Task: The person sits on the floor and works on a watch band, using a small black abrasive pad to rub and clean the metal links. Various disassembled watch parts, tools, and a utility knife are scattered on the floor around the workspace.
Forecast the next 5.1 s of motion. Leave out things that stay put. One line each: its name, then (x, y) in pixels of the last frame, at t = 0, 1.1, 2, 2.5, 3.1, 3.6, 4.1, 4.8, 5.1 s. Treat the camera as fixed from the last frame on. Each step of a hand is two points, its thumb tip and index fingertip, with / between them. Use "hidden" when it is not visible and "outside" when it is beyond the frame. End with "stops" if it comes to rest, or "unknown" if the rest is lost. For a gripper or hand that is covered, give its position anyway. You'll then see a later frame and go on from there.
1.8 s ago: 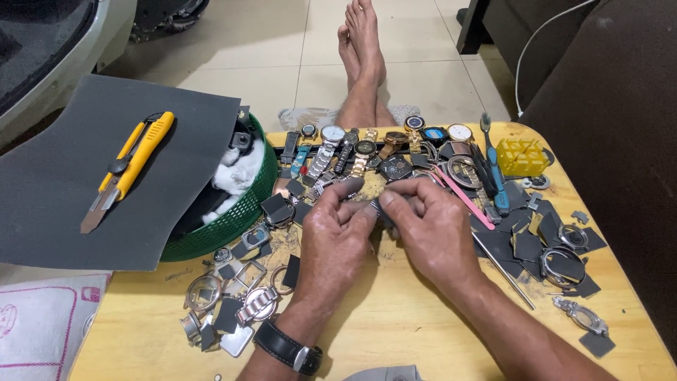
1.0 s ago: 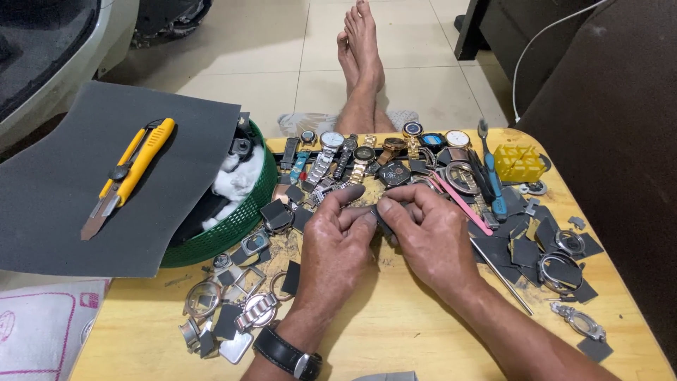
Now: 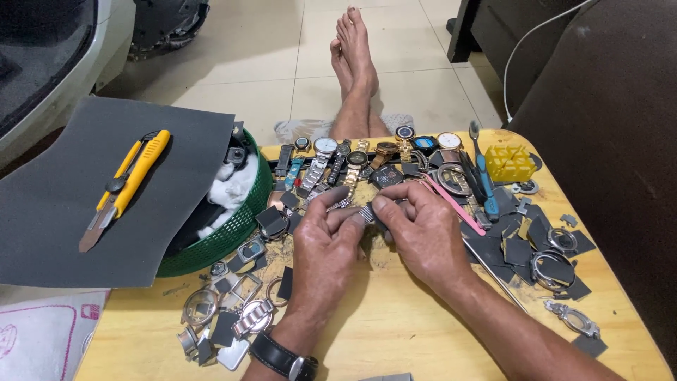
silver watch with metal link band: (366, 215) (368, 215) (365, 219) (366, 217) (373, 234) (376, 234) (367, 221) stops
left hand: (362, 222)/(349, 188) (369, 218)/(358, 191) (362, 210)/(376, 227) (361, 209)/(371, 232) (370, 220)/(381, 227) (372, 221)/(387, 223) (367, 229)/(364, 192) (355, 229)/(365, 201) (353, 230)/(364, 199)

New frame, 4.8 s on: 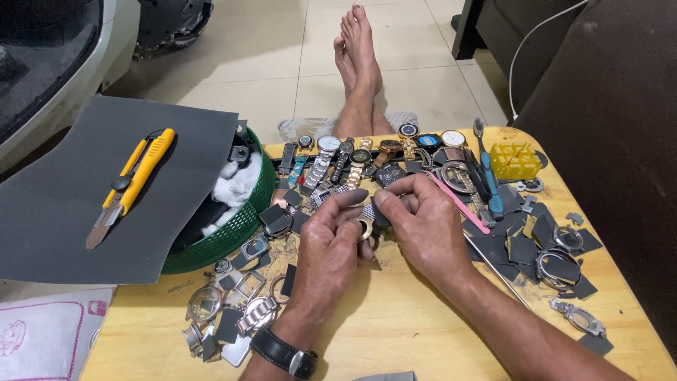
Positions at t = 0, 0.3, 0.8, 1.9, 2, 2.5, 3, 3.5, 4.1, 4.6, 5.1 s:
small black abrasive pad: (380, 215) (379, 214) (380, 218) (377, 229) (378, 222) (376, 222) (375, 224) (373, 230) (376, 221) (377, 220) (370, 230)
left hand: (356, 226)/(366, 197) (354, 226)/(364, 195) (355, 232)/(364, 196) (364, 228)/(353, 186) (365, 227)/(353, 189) (363, 226)/(349, 186) (360, 227)/(348, 185) (359, 221)/(344, 186) stops
right hand: (381, 199)/(387, 196) (381, 199)/(385, 197) (380, 205)/(384, 200) (377, 216)/(379, 206) (379, 207)/(382, 202) (376, 208)/(379, 203) (374, 211)/(377, 205) (372, 218)/(374, 210) (376, 203)/(381, 199) (376, 202)/(382, 199) (361, 209)/(368, 206)

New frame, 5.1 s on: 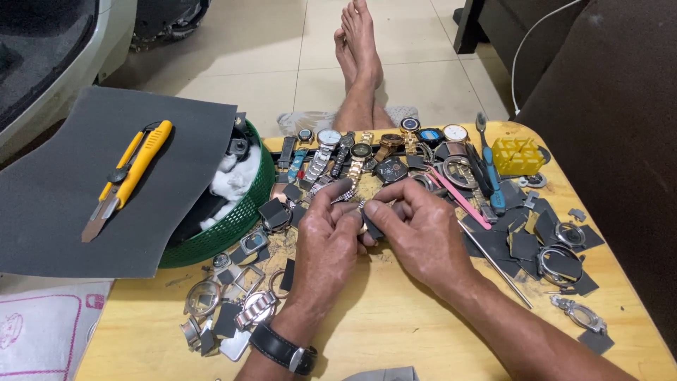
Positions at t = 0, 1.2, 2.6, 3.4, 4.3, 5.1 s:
right hand: (363, 204)/(370, 201) (376, 210)/(379, 202) (376, 202)/(382, 198) (378, 197)/(381, 196) (373, 212)/(380, 199) (370, 200)/(381, 197)

